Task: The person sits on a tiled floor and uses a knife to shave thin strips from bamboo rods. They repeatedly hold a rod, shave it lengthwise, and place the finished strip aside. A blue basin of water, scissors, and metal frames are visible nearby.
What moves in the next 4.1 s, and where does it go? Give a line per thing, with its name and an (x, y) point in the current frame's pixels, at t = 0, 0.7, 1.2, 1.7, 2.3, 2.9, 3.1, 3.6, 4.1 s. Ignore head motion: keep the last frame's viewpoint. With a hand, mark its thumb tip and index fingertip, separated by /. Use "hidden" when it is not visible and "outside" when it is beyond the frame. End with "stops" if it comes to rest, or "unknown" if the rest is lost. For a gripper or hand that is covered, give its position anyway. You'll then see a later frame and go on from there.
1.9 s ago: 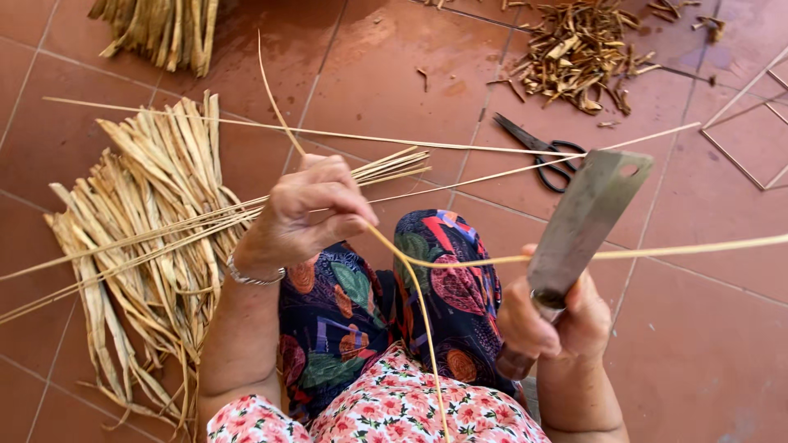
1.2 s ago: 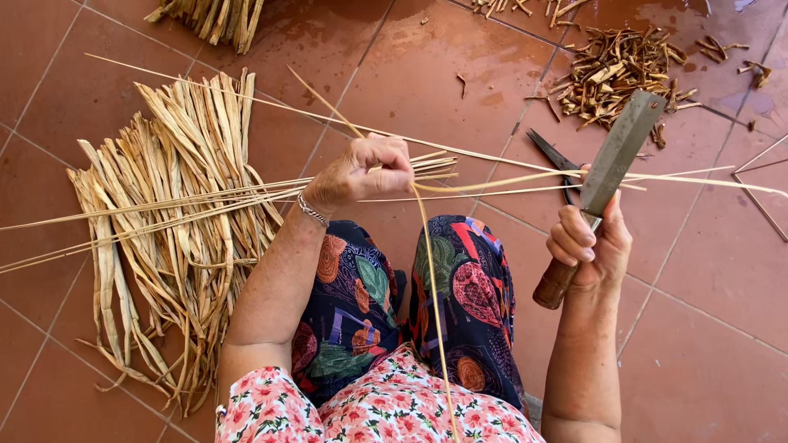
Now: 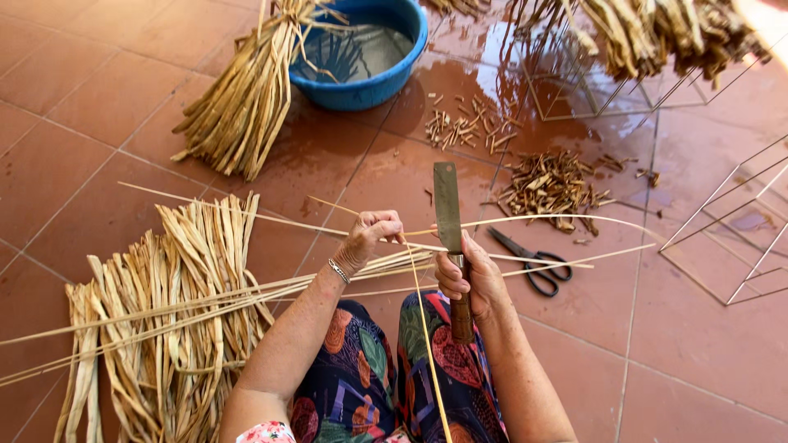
broad knife with wooden handle: (452, 244) (480, 239) (486, 241) (493, 243) (458, 253) (416, 415) (423, 405) (440, 377) (504, 343)
long bamboo strip: (406, 236) (405, 232) (395, 238) (388, 235) (440, 244) (424, 403) outside (403, 379) (409, 352)
left hand: (398, 224)/(401, 238) (406, 231)/(410, 231) (402, 236)/(406, 234) (394, 231)/(387, 234) (428, 245)/(421, 250) (391, 385)/(401, 375) outside/(389, 416) (344, 326)/(339, 311) (372, 339)/(349, 345)
right hand: (468, 235)/(436, 229) (490, 215)/(461, 213) (495, 211)/(465, 212) (500, 213)/(478, 215) (471, 243)/(437, 239) (453, 420)/(424, 403) outside (493, 413)/(442, 393) (526, 373)/(472, 359)

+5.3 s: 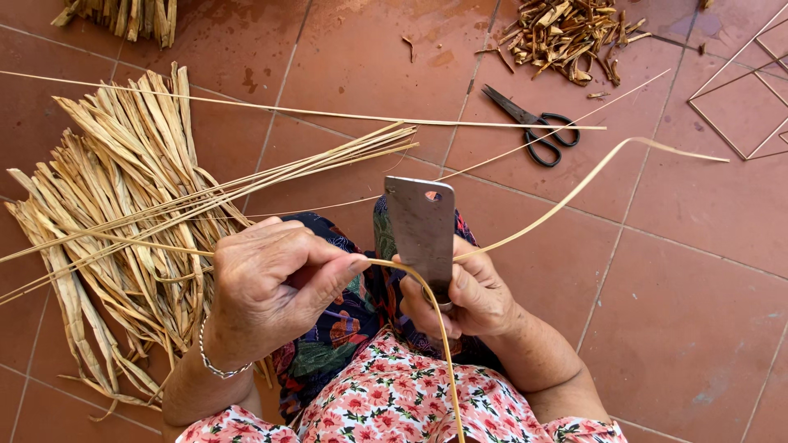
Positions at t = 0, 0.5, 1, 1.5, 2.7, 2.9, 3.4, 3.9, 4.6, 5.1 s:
broad knife with wooden handle: (425, 256) (463, 185) (493, 130) (503, 97) (501, 94) (418, 121) (396, 119) (386, 113) (432, 139) (415, 162)
long bamboo strip: (400, 266) (378, 214) (361, 173) (364, 158) (367, 133) (394, 126) (409, 127) (401, 116) (181, 49) (157, 142)
thin curved bamboo shaving: hidden hidden (537, 59) (518, 31) outside (475, 2) outside outside (484, 12) (484, 12)
left hand: (364, 261)/(341, 264) (322, 191)/(323, 190) (342, 169)/(314, 168) (323, 148)/(309, 152) (333, 115)/(317, 140) (362, 110)/(347, 128) (384, 119)/(369, 128) (368, 114)/(359, 102) (271, 113)/(277, 114) (298, 136)/(313, 143)
right hand: (461, 275)/(405, 258) (493, 204)/(437, 189) (517, 123)/(473, 120) (525, 89)/(487, 89) (522, 68)/(471, 62) (424, 104)/(393, 112) (394, 100)/(375, 115) (380, 94)/(361, 99) (427, 124)/(416, 123) (434, 163)/(393, 141)

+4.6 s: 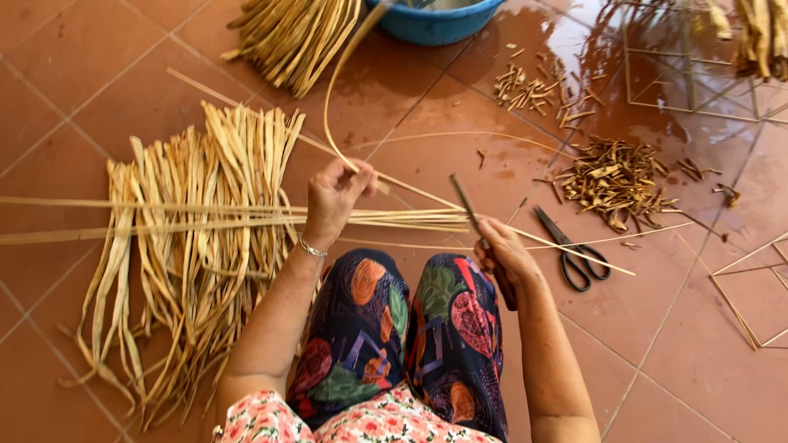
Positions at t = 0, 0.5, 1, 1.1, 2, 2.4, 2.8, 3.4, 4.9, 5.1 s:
broad knife with wooden handle: (480, 234) (481, 241) (498, 249) (495, 251) (511, 270) (510, 271) (513, 272) (509, 272) (514, 276) (508, 280)
long bamboo strip: (330, 105) (297, 158) (288, 210) (292, 209) (311, 208) (311, 209) (312, 209) (312, 209) (330, 214) (336, 212)
left hand: (370, 168)/(373, 170) (397, 190)/(404, 199) (452, 236)/(441, 229) (474, 232)/(469, 225) (482, 250)/(477, 246) (483, 247)/(476, 245) (483, 250)/(476, 247) (483, 250)/(474, 248) (472, 259)/(467, 254) (472, 264)/(465, 261)
right hand: (481, 220)/(469, 217) (498, 247)/(466, 220) (515, 250)/(481, 229) (514, 254)/(481, 231) (535, 279)/(492, 246) (533, 281)/(492, 246) (536, 278)/(492, 247) (532, 284)/(489, 248) (538, 288)/(493, 249) (532, 291)/(479, 257)

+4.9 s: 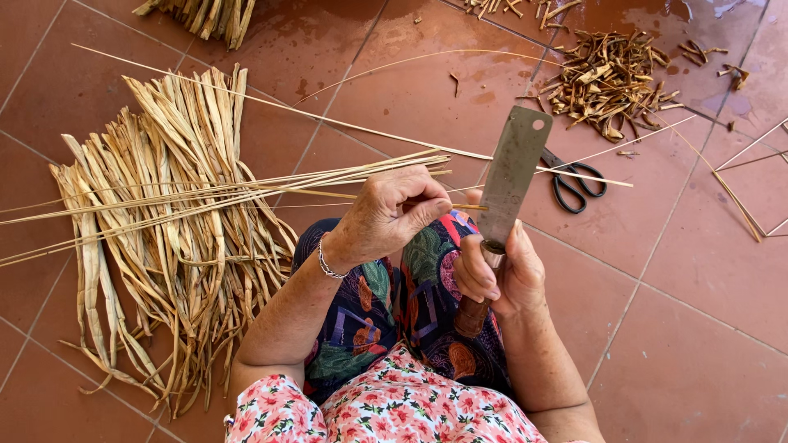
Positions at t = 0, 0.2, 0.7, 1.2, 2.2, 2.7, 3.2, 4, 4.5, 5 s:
broad knife with wooden handle: (499, 219) (493, 224) (492, 222) (499, 223) hidden hidden (540, 292) (527, 210) (529, 187) (523, 171)
long bamboo strip: (283, 188) (289, 185) (291, 189) (297, 188) (300, 291) (319, 282) (387, 345) (391, 288) (396, 255) (391, 237)
left hand: (450, 208)/(445, 203) (451, 214)/(444, 211) (456, 222)/(456, 212) (441, 220)/(435, 215) (375, 432)/(384, 415) (391, 433)/(402, 413) (383, 355)/(384, 326) (366, 291)/(379, 281) (374, 246)/(379, 240) (369, 235)/(375, 239)
right hand: (525, 228)/(473, 193) (519, 232)/(459, 203) (519, 222)/(470, 206) (523, 230)/(458, 214) (490, 433)/outside (509, 413)/outside (566, 325)/(483, 319) (554, 216)/(498, 211) (553, 188)/(507, 182) (542, 165)/(502, 159)

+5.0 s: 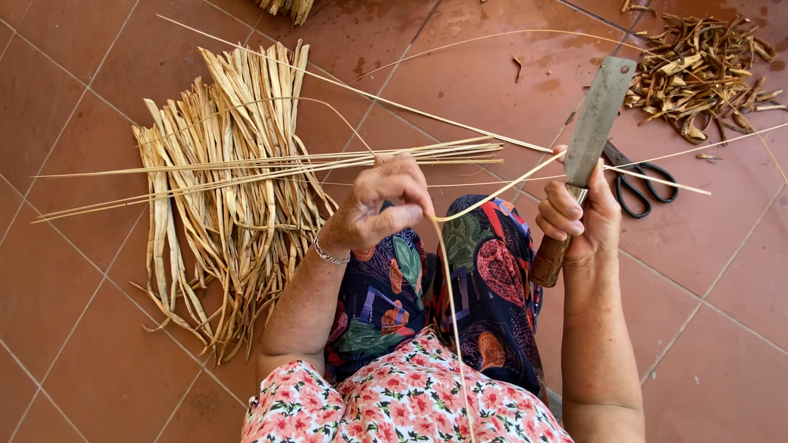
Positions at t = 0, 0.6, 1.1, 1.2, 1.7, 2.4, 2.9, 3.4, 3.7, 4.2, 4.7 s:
broad knife with wooden handle: (584, 166) (570, 154) (646, 158) (701, 178) (504, 190) (511, 178) (526, 172) (534, 159) (536, 160) (553, 162) (567, 156)
long bamboo strip: (435, 220) (419, 192) (444, 150) (453, 138) (488, 173) (478, 170) (463, 149) (458, 140) (461, 142) (464, 137) (469, 127)
left hand: (414, 215)/(419, 220) (406, 192)/(408, 199) (438, 155)/(441, 152) (443, 145)/(446, 142) (474, 176)/(477, 168) (473, 175)/(470, 173) (461, 151)/(455, 160) (459, 143)/(457, 146) (464, 143)/(462, 147) (470, 141)/(471, 142) (473, 124)/(472, 130)
right hand: (606, 161)/(562, 151) (593, 138)/(556, 133) (683, 145)/(628, 116) (724, 184)/(652, 133) (526, 187)/(493, 178) (538, 167)/(502, 171) (549, 158)/(523, 150) (556, 139)/(521, 131) (560, 133)/(522, 129) (577, 131)/(534, 122) (596, 127)/(558, 111)

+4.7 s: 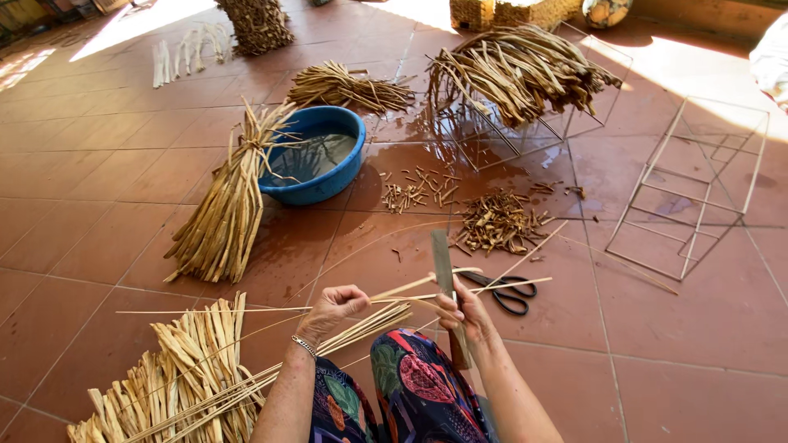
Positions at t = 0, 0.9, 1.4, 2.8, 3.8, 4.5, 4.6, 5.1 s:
broad knife with wooden handle: (448, 293) (444, 306) outside (493, 334) (537, 323) (480, 341) (477, 320) (472, 306)
long bamboo strip: (372, 300) (415, 308) outside (432, 388) (419, 362) (427, 357) (420, 346) (417, 342)
left hand: (372, 297)/(375, 301) (408, 311)/(402, 305) outside (417, 376)/(419, 358) (406, 353)/(401, 351) (415, 357)/(410, 351) (413, 352)/(409, 344) (409, 346)/(409, 342)
right hand: (453, 269)/(425, 269) (464, 307)/(417, 302) outside (515, 345)/(465, 338) (551, 343)/(487, 311) (501, 351)/(449, 347) (502, 334)/(452, 330) (493, 314)/(450, 317)

